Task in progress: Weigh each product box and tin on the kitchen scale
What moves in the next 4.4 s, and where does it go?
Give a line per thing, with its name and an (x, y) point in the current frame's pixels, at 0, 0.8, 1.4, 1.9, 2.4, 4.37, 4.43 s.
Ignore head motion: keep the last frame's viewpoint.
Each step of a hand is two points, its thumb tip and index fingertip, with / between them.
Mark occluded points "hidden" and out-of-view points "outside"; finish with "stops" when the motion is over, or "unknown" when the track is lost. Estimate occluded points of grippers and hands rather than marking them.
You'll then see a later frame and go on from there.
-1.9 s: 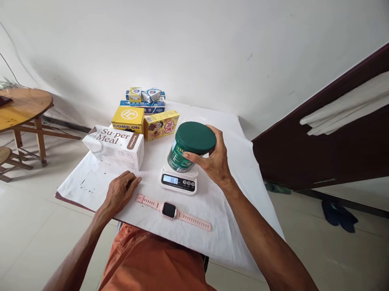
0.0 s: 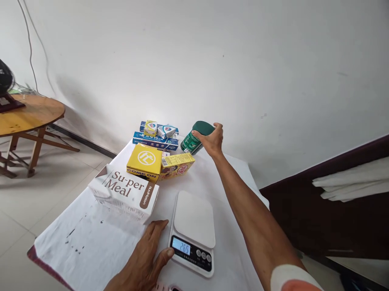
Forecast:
white Super Meal box: (125, 194) (125, 194) (122, 204) (151, 209) (219, 216) (214, 211) (214, 211)
left hand: (167, 250)/(170, 222) (171, 253)/(171, 226) (171, 260)/(174, 236) (168, 254)/(172, 236) (165, 247)/(169, 234) (168, 201)/(180, 204) (168, 200)/(180, 204)
right hand: (193, 132)/(212, 123) (182, 141)/(196, 129) (130, 220)/(149, 194) outside/(203, 219) (244, 247)/(249, 211) (267, 239)/(227, 210) (276, 243)/(234, 211)

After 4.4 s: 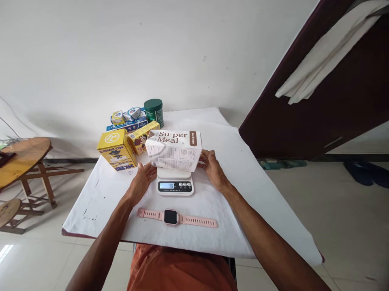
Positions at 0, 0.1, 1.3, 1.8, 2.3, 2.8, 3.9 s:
white Super Meal box: (174, 150) (174, 150) (177, 152) (177, 151) (174, 151) (208, 123) (209, 104)
left hand: (140, 160)/(158, 161) (140, 160)/(158, 161) (148, 175)/(150, 173) (147, 175)/(150, 174) (147, 174)/(150, 175) (150, 170)/(152, 174) (149, 168)/(152, 172)
right hand: (212, 150)/(193, 149) (217, 148)/(197, 147) (184, 162)/(193, 142) (187, 160)/(194, 143) (186, 162)/(187, 145) (212, 129)/(220, 123) (208, 113)/(221, 106)

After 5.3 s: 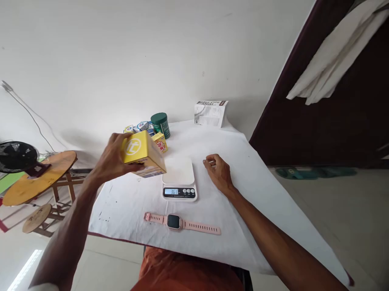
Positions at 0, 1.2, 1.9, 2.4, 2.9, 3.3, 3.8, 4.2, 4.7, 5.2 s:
green round tin: (160, 124) (160, 124) (160, 124) (160, 124) (160, 124) (164, 125) (172, 118) (173, 144) (169, 157) (168, 157)
yellow COME ON box: (143, 154) (172, 157) (187, 132) (196, 115) stops
left hand: (143, 167)/(134, 137) (169, 166)/(158, 134) (187, 133)/(175, 114) (202, 115)/(188, 105) (203, 118)/(188, 105) (171, 123)/(159, 115) (176, 120)/(166, 103) (177, 146)/(168, 119) (176, 161)/(161, 133) (152, 161)/(151, 150)
right hand: (204, 161)/(206, 161) (204, 169)/(205, 173) (208, 170)/(207, 175) (208, 170)/(208, 178) (206, 172)/(206, 181) (205, 172)/(206, 180) (205, 171)/(205, 178) (204, 173)/(204, 179) (203, 175)/(204, 180) (202, 176)/(202, 180)

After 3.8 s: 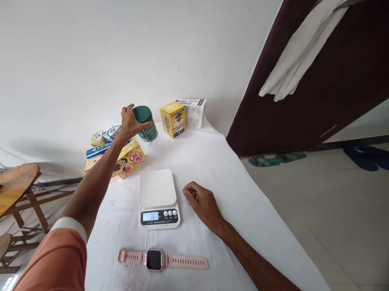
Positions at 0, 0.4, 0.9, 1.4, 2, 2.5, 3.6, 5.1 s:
green round tin: (145, 124) (144, 162) (141, 180) (139, 179) (139, 179) (139, 179) (153, 164) (193, 123)
left hand: (149, 126)/(136, 106) (149, 167)/(134, 132) (147, 188)/(126, 152) (116, 192)/(117, 172) (120, 197)/(120, 174) (124, 194)/(134, 178) (124, 196)/(134, 186) (127, 192)/(136, 184)
right hand: (184, 189)/(186, 196) (184, 192)/(185, 197) (183, 195)/(184, 199) (182, 195)/(183, 198) (181, 196)/(183, 199) (181, 194)/(185, 195) (143, 177)/(158, 151) (185, 132)/(205, 118)

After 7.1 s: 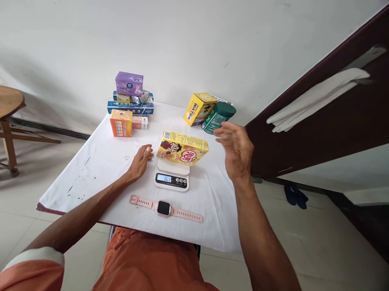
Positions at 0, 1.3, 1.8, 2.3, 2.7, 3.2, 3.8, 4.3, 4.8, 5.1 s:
flat yellow cartoon snack box: (182, 149) (182, 149) (182, 147) (183, 146) (217, 128) (212, 127) (218, 123) stops
small orange box: (122, 124) (122, 124) (122, 124) (122, 124) (122, 124) (122, 124) (122, 124) (122, 120) (150, 128) (180, 146)
left hand: (149, 146)/(152, 147) (149, 146)/(152, 147) (149, 146)/(152, 147) (149, 146)/(151, 146) (150, 146)/(152, 147) (150, 146)/(152, 147) (153, 147)/(150, 140) (134, 123)/(111, 107) (158, 135)/(139, 113) (190, 153)/(178, 130)
right hand: (220, 137)/(216, 128) (210, 159)/(203, 163) (202, 157)/(206, 144) (197, 152)/(196, 144) (221, 133)/(223, 131) (217, 131)/(224, 129) (199, 150)/(200, 153) (203, 152)/(201, 155) (207, 151)/(204, 155) (208, 151)/(204, 155)

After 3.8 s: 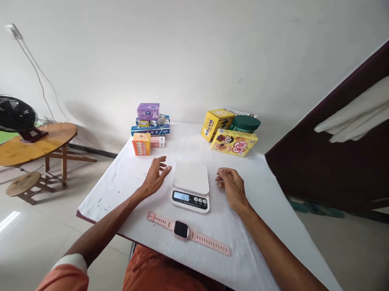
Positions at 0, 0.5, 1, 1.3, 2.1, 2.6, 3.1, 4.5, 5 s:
small orange box: (142, 144) (143, 141) (165, 147) (196, 163) (194, 163) (194, 163) (194, 163) (248, 152) (248, 151)
left hand: (169, 165)/(167, 158) (153, 143)/(135, 131) (172, 153)/(156, 135) (206, 170)/(192, 147) (164, 158)/(161, 157) (167, 164)/(164, 163) (167, 165)/(163, 161) (246, 157)/(246, 142) (245, 151)/(243, 137)
right hand: (219, 168)/(221, 171) (223, 170)/(222, 173) (228, 169)/(225, 173) (229, 169)/(226, 173) (227, 170)/(225, 174) (225, 171)/(223, 176) (225, 171)/(223, 176) (219, 177)/(214, 181) (217, 179)/(214, 182)

